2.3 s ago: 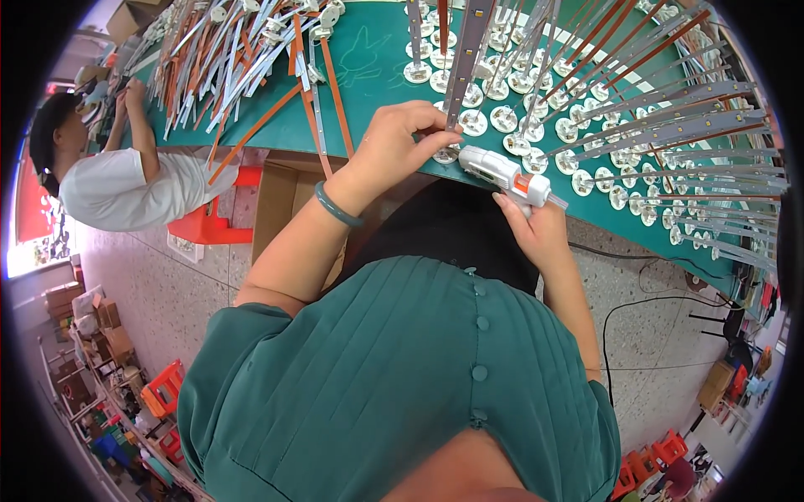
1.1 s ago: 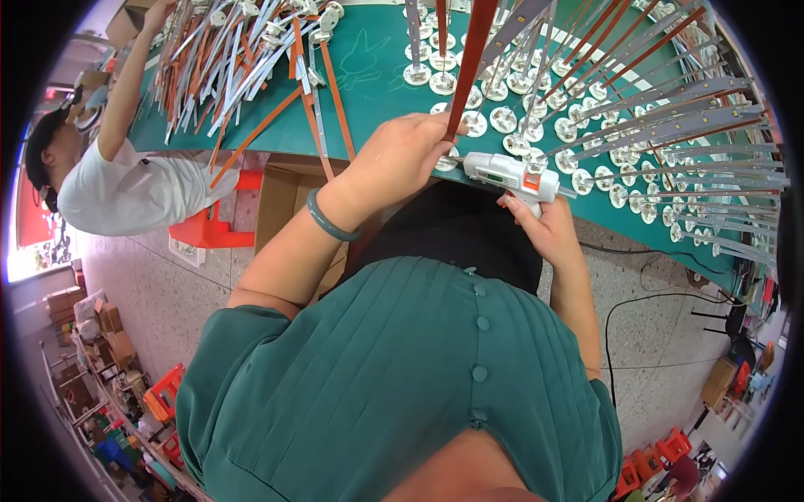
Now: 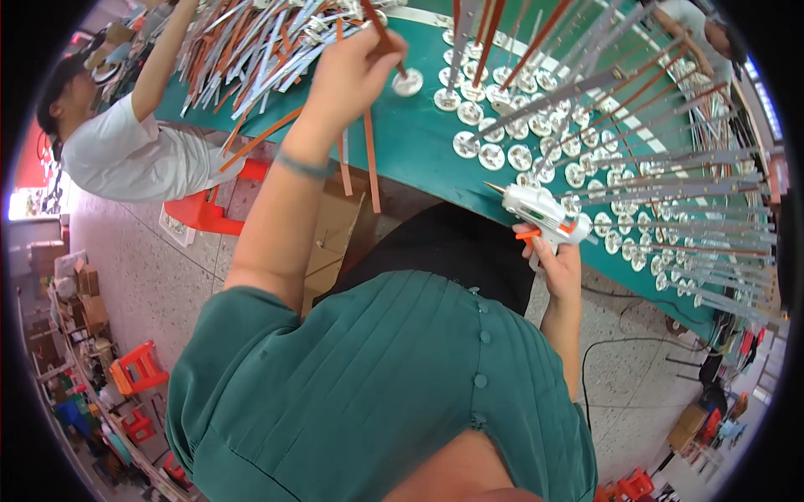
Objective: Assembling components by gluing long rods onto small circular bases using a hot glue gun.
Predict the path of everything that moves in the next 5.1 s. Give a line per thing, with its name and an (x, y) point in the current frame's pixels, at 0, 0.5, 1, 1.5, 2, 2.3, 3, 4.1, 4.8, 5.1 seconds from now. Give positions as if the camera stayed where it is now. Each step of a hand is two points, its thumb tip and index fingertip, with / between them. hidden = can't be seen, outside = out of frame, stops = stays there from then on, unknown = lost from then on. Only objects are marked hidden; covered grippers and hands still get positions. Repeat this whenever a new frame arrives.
white hot glue gun: (543, 213) (545, 216) (545, 218) (544, 220) (541, 221) (540, 218) (520, 209) stops
long rod with round white base: (383, 35) outside (430, 4) stops
long rod with round white base: (371, 144) (371, 144) (371, 144) (336, 107) (376, 71) (444, 104) (471, 149) (470, 149) (479, 136) (502, 140)
left hand: (399, 59)/(402, 50) (440, 24)/(443, 16) (353, 40)/(353, 37) (358, 43)/(364, 37) (408, 136)/(413, 125) (456, 161)/(462, 156) (456, 170)/(470, 163) (455, 167)/(466, 162) (467, 168)/(479, 161) (470, 173)/(485, 163)
right hand: (534, 239)/(530, 217) (535, 242)/(532, 219) (536, 242)/(533, 219) (534, 243)/(531, 220) (535, 243)/(529, 223) (532, 242)/(529, 221) (516, 234)/(514, 220) stops

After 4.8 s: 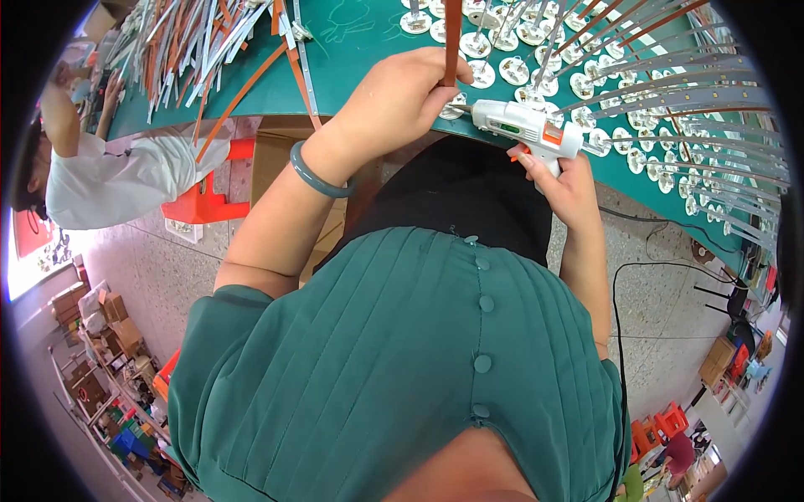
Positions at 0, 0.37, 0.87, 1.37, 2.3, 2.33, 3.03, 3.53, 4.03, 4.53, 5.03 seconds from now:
white hot glue gun: (525, 129) (523, 126) (526, 121) (559, 130) stops
long rod with round white base: (452, 44) (483, 44) (484, 34) outside outside outside outside outside stops
long rod with round white base: (246, 89) (246, 89) (246, 89) (246, 89) (246, 89) (246, 89) (246, 89) (246, 89) (246, 89) (242, 101) (293, 126)
left hand: (451, 89)/(464, 79) (456, 93)/(471, 80) (456, 93)/(467, 82) outside outside outside outside (413, 46)/(417, 38) (153, 149)/(156, 144) (273, 79)/(265, 67) (283, 118)/(308, 102)
right hand: (526, 156)/(520, 144) (523, 154)/(521, 142) (523, 150)/(523, 140) (554, 160)/(542, 138) (556, 160)/(549, 138) (556, 160)/(549, 138) (555, 162)/(548, 139) (554, 163)/(548, 138) (553, 165)/(549, 137) stops

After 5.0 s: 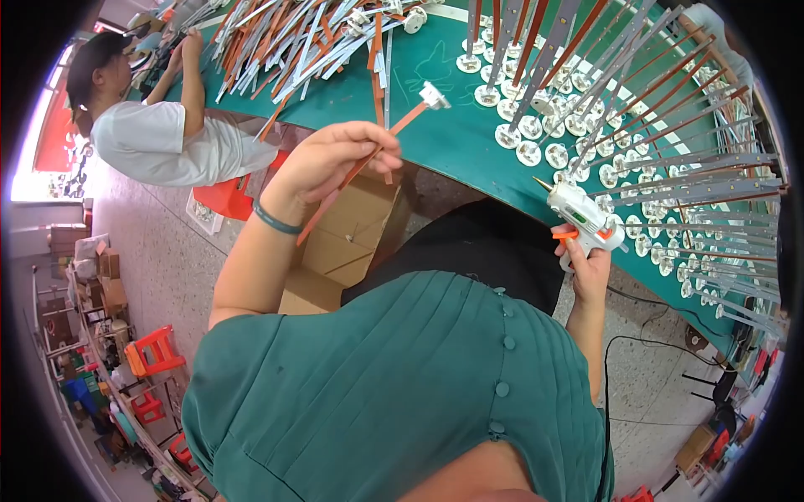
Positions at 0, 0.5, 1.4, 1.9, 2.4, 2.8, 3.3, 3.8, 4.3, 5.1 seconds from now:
white hot glue gun: (584, 216) (586, 217) (549, 198) (552, 201) (547, 199) (545, 201) (563, 212) (550, 205) (547, 202) (674, 333)
long rod with round white base: (369, 156) (429, 116) (526, 104) (528, 104) (529, 100) (534, 95) (501, 88) (535, 107) (531, 109) (464, 105)
left hand: (368, 146)/(392, 140) (428, 119)/(444, 113) (505, 152)/(508, 145) (512, 156)/(515, 151) (510, 156)/(516, 151) (508, 158)/(513, 154) (509, 152)/(521, 146) (506, 159)/(527, 149) (506, 159)/(525, 148) (469, 148)/(484, 129)
right hand: (568, 239)/(571, 215) (570, 239)/(571, 216) (544, 222)/(545, 205) (547, 228)/(547, 210) (543, 224)/(543, 210) (540, 224)/(544, 210) (553, 235)/(552, 221) (545, 230)/(544, 219) (540, 228)/(546, 214) (675, 342)/(660, 343)

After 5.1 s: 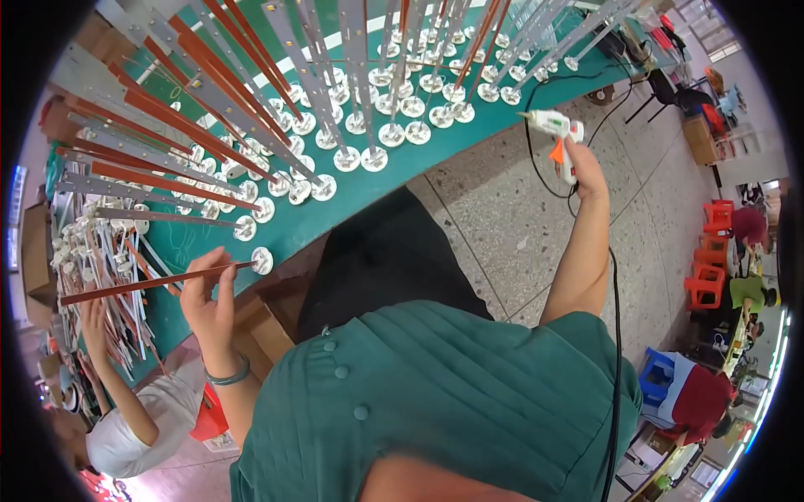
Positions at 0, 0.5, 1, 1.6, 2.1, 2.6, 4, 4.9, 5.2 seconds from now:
white hot glue gun: (557, 129) (669, 170) (407, 159) (444, 134) (445, 134) (447, 133) (522, 135) (553, 90) (558, 106)
long rod with round white base: (170, 280) (165, 302) (175, 307) (158, 213) (169, 196) (171, 195) (155, 202) stops
long rod with round white base: hidden hidden hidden hidden hidden hidden (343, 239) (340, 226) (322, 235)
long rod with round white base: hidden hidden hidden hidden hidden hidden (438, 183) (494, 119) (496, 129)
left hand: (225, 268)/(215, 248) (203, 293)/(199, 283) (159, 283)/(149, 267) (167, 229)/(153, 208) (176, 225)/(165, 203) (185, 212)/(177, 211) (328, 232)/(321, 221) (337, 240)/(330, 236) (325, 247)/(318, 244)
right hand: (565, 134)/(556, 149) (663, 180)/(646, 170) (413, 189)/(416, 164) (429, 166)/(431, 139) (431, 169)/(434, 141) (432, 167)/(435, 140) (451, 166)/(471, 128) (517, 127)/(507, 107) (519, 110)/(517, 111)

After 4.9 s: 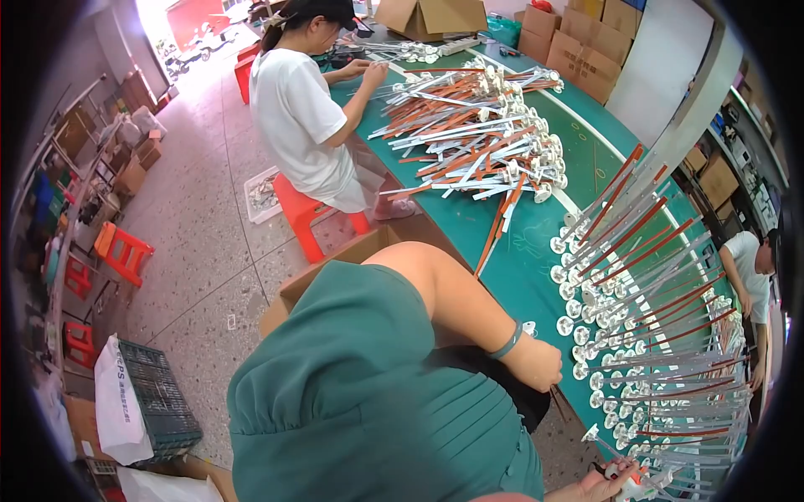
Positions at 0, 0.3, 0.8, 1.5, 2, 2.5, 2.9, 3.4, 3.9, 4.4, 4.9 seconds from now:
white hot glue gun: (647, 483) (639, 489) (643, 500) (649, 481) (653, 465) (651, 464) (644, 469) (636, 456) (627, 444) (616, 433) (614, 438)
long rod with round white base: (550, 383) (543, 370) (538, 335) (579, 210) (578, 228) stops
long rod with round white base: (622, 459) (616, 463) (620, 479) (616, 465) (613, 452) (608, 452) (604, 458) (580, 439) (572, 247) (582, 248) (562, 233)
left hand: (537, 380)/(538, 374) (532, 372)/(531, 365) (519, 324)/(522, 317) (560, 242)/(559, 234) (548, 226)/(556, 199) (562, 423)/(545, 421) (537, 247)/(525, 260) (558, 433)/(576, 427) (543, 293)/(546, 288) (560, 284)/(563, 274) (547, 284)/(545, 279)
right hand: (620, 474)/(630, 463) (631, 471)/(630, 470) (630, 485)/(638, 484) (627, 471)/(636, 472) (627, 455)/(639, 457) (617, 457)/(635, 457) (609, 460)/(625, 462) (592, 449)/(613, 448) (588, 443)/(603, 434) (576, 431)/(590, 427) (578, 446)/(582, 436)

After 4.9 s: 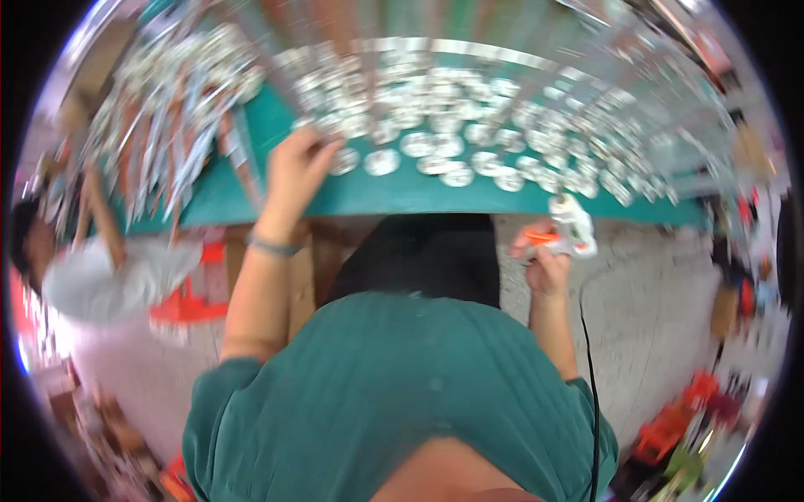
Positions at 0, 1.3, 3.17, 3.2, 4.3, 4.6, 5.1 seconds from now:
white hot glue gun: (568, 228) (681, 216) stops
long rod with round white base: (291, 94) (257, 113) (284, 164) (285, 164) (332, 152) (316, 177) (329, 176)
left hand: (333, 146)/(327, 144) (343, 203)/(336, 170) (367, 224)/(367, 223) (366, 226)/(367, 224) (366, 230)/(376, 222) (332, 188)/(335, 219) (348, 185)/(346, 226)
right hand: (541, 248)/(537, 229) (600, 249)/(596, 240) (389, 238)/(393, 234) (388, 239)/(393, 235) (383, 240)/(390, 241) (377, 272)/(378, 262) (372, 251)/(376, 249)

